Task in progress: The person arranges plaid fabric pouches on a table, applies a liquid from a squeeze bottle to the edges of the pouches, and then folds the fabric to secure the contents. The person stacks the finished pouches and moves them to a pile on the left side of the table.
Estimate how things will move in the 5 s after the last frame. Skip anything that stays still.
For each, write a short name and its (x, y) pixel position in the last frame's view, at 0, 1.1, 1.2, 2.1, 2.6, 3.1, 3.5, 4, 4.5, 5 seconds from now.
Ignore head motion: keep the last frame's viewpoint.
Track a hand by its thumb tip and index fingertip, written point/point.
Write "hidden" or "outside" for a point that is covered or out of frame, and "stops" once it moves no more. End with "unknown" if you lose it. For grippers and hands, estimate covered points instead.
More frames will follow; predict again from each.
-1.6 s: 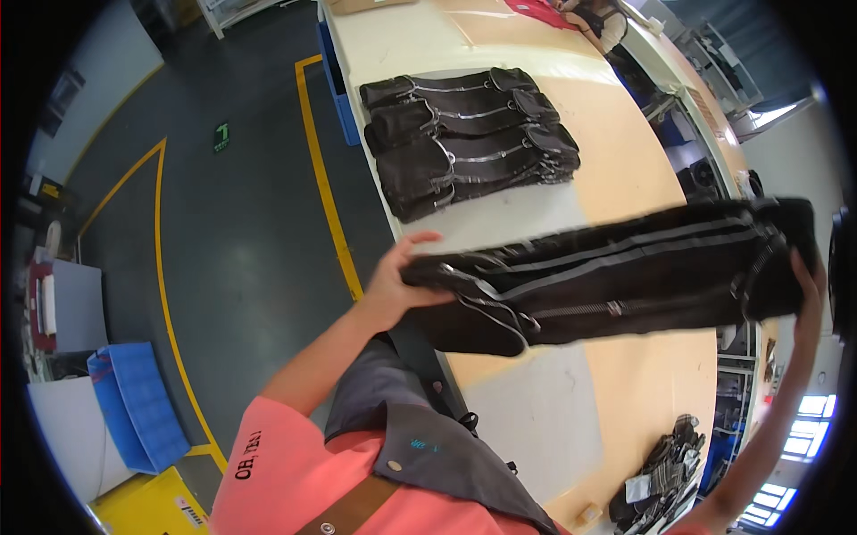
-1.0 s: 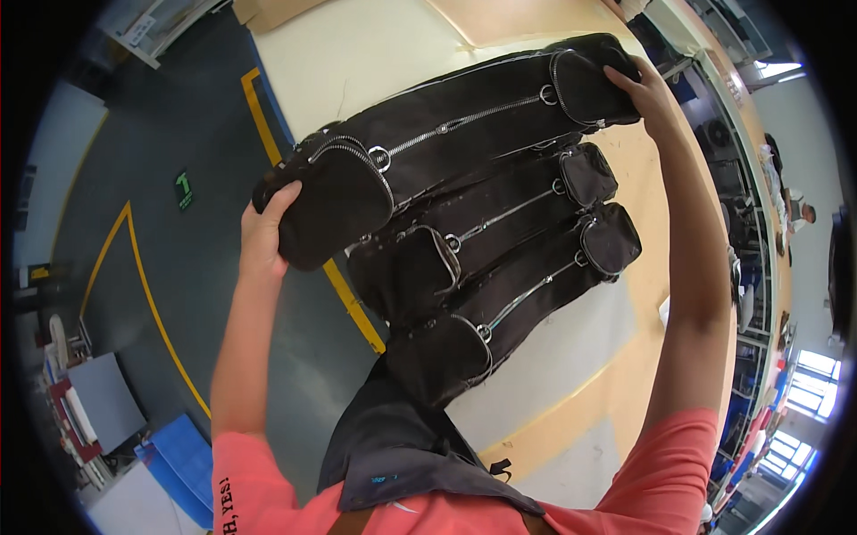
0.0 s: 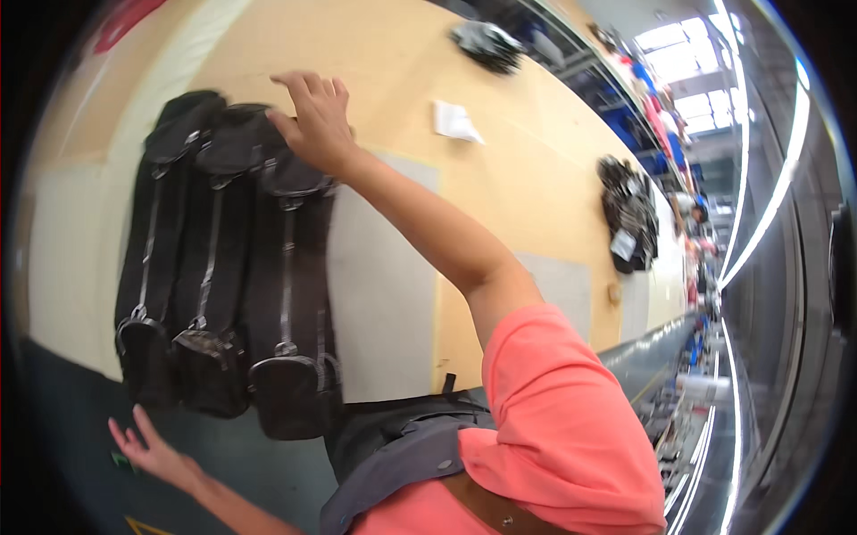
plaid pouch panel with grey ends: hidden hidden hidden hidden (637, 215) (585, 219) (547, 215) (653, 225) (702, 278) (574, 328)
plaid pouch panel with grey ends: hidden hidden hidden hidden (641, 217) (572, 245) stops
plaid pouch panel with grey ends: hidden (620, 211) (617, 210) (560, 223) stops
left hand: (134, 411)/(114, 418) (523, 264)/(524, 253) (524, 265)/(524, 254) (521, 269)/(523, 256) (544, 267)/(544, 253) (710, 317)/(707, 306) (702, 342)/(697, 338) (564, 332)/(560, 324) (575, 304)/(570, 272) (503, 332)/(499, 319)
right hand: (273, 117)/(278, 82) (620, 203)/(634, 214) (620, 201)/(632, 213) (633, 216)/(646, 201) (653, 219)/(654, 212) (589, 235)/(601, 219) (581, 225)/(586, 228) (706, 195)/(714, 181) (766, 273)/(765, 258) (637, 309)/(633, 307)

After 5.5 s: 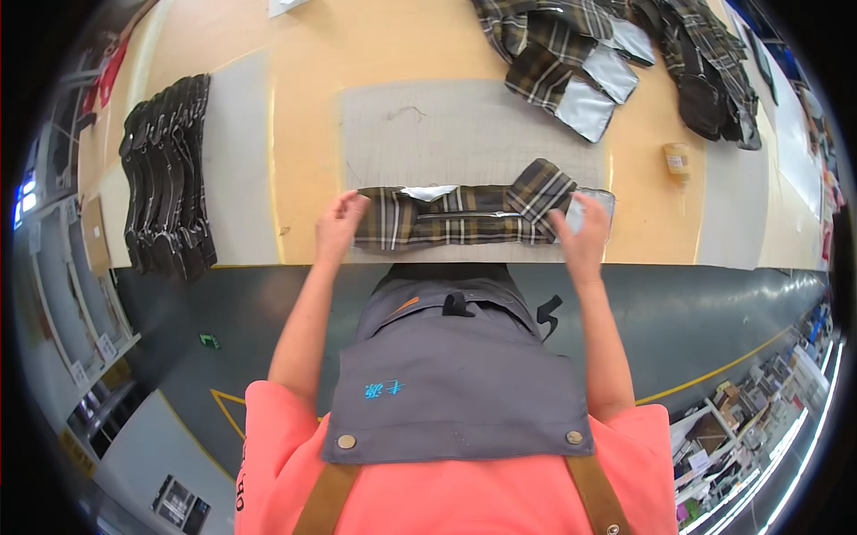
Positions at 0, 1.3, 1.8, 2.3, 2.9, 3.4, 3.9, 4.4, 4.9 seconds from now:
plaid pouch panel with grey ends: (520, 53) (520, 53) (520, 53) (507, 40) (496, 100) (479, 163) (491, 161) (486, 162) (484, 161)
left hand: (365, 204)/(352, 189) (366, 211)/(365, 217) (491, 139)/(476, 123) (482, 4)/outside (357, 75)/(359, 72) (348, 164)/(316, 143) (390, 170)/(378, 147) (409, 157)/(371, 137) (347, 151)/(345, 151)
right hand: (551, 215)/(577, 195) (591, 225)/(588, 226) (602, 138)/(625, 138) (593, 133)/(603, 138) (631, 150)/(632, 151) (603, 159)/(620, 149) (622, 172)/(617, 164) (598, 164)/(596, 159) (606, 161)/(603, 166)

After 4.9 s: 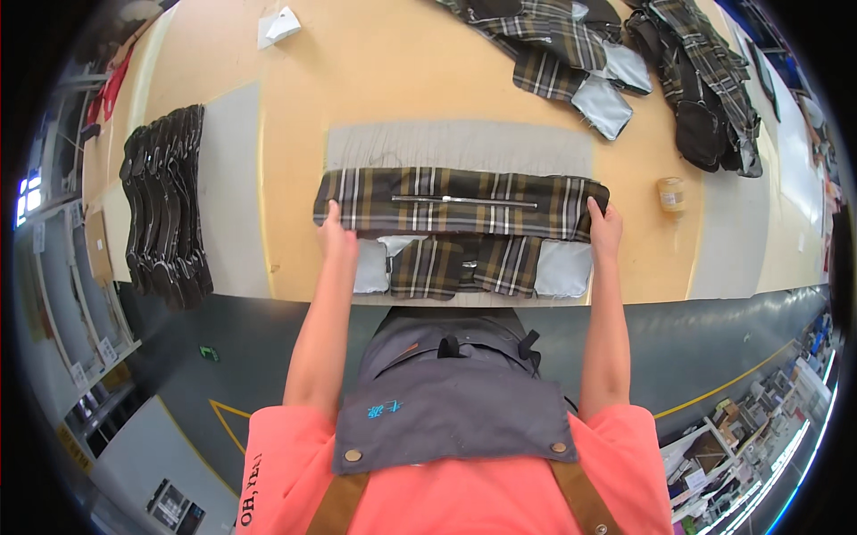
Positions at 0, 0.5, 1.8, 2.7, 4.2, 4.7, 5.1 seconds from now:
plaid pouch panel with grey ends: (542, 29) (542, 29) (513, 70) (457, 133) stops
plaid pouch panel with grey ends: (532, 67) (532, 67) (532, 67) (532, 67) (493, 28) (439, 78) (440, 78)
left hand: (329, 195)/(329, 193) (448, 194)/(439, 173) (372, 55)/(372, 45) (330, 117)/(329, 117) (414, 6)/(407, 3) (346, 90)/(332, 91) (325, 84)/(330, 88)
right hand: (592, 196)/(589, 200) (573, 125)/(573, 122) (685, 123)/(686, 122) (488, 137)/(496, 128) (618, 60)/(621, 57) (547, 65)/(558, 49) (540, 69)/(538, 69)

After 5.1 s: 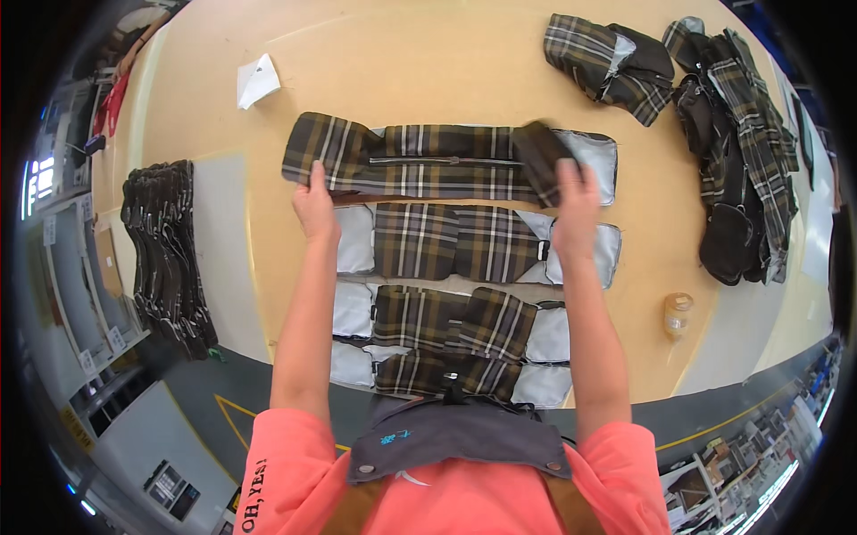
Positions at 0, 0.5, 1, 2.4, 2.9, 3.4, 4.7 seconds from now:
plaid pouch panel with grey ends: (611, 64) (611, 64) (611, 69) (662, 36) outside outside (469, 85)
left hand: (313, 163)/(321, 162) (367, 166)/(369, 157) (453, 189)/(443, 162) unknown
right hand: (563, 170)/(561, 165) (527, 171)/(528, 158) (652, 67)/(676, 64) unknown

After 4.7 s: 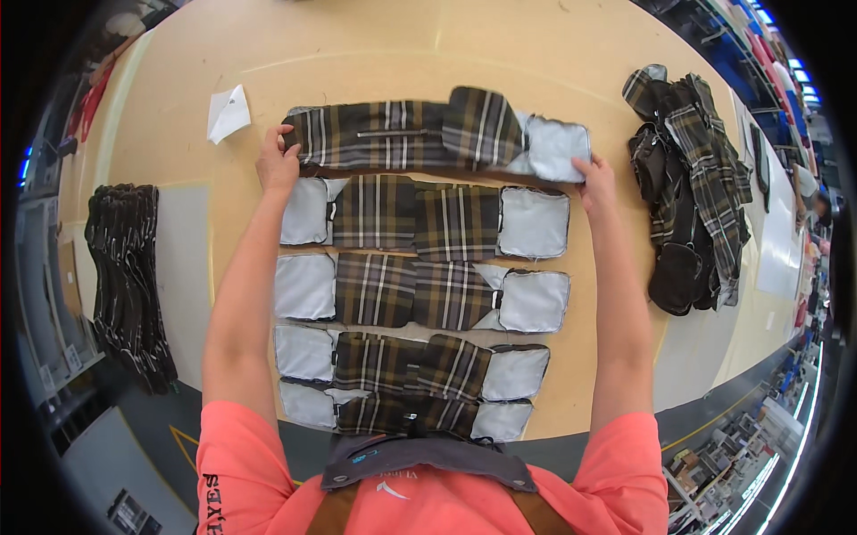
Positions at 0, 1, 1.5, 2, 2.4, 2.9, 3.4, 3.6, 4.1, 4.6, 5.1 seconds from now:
squeeze bottle of amber glue: (624, 348) (624, 348) (632, 337) (651, 216) (611, 161) (618, 159) (602, 153) (597, 152) (587, 155) (585, 159) (584, 161)
left hand: (296, 144)/(288, 130) (459, 172)/(447, 145) (502, 192)/(510, 153) (486, 187)/(496, 154) stops
right hand: (576, 152)/(586, 145) (576, 215)/(578, 203) (619, 338)/(643, 324) (669, 238)/(657, 211) (628, 168)/(617, 153) (630, 174)/(620, 154) (607, 156)/(611, 145) (606, 156)/(609, 146) (591, 165)/(609, 147) (580, 171)/(608, 148) (582, 174)/(609, 151)

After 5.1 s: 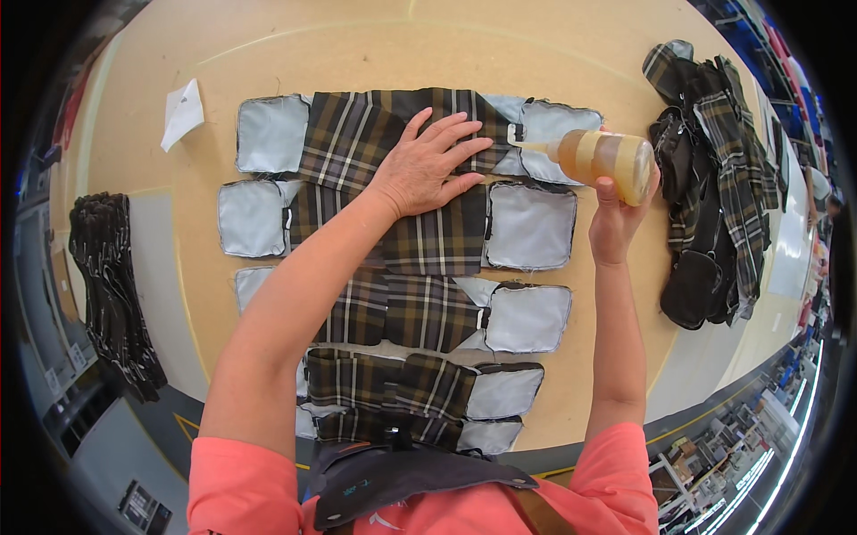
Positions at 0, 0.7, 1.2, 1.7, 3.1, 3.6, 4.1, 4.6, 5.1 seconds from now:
squeeze bottle of amber glue: (605, 162) (662, 249) (562, 252) (558, 267) (554, 353) (553, 352) (620, 386) (528, 420) (531, 417)
right hand: (599, 174)/(635, 144) (686, 271)/(669, 231) (569, 275)/(595, 232) (565, 290)/(593, 240) (543, 375)/(589, 329) (536, 376)/(590, 328) (638, 410)/(625, 371) (524, 443)/(562, 403) (533, 440)/(563, 399)

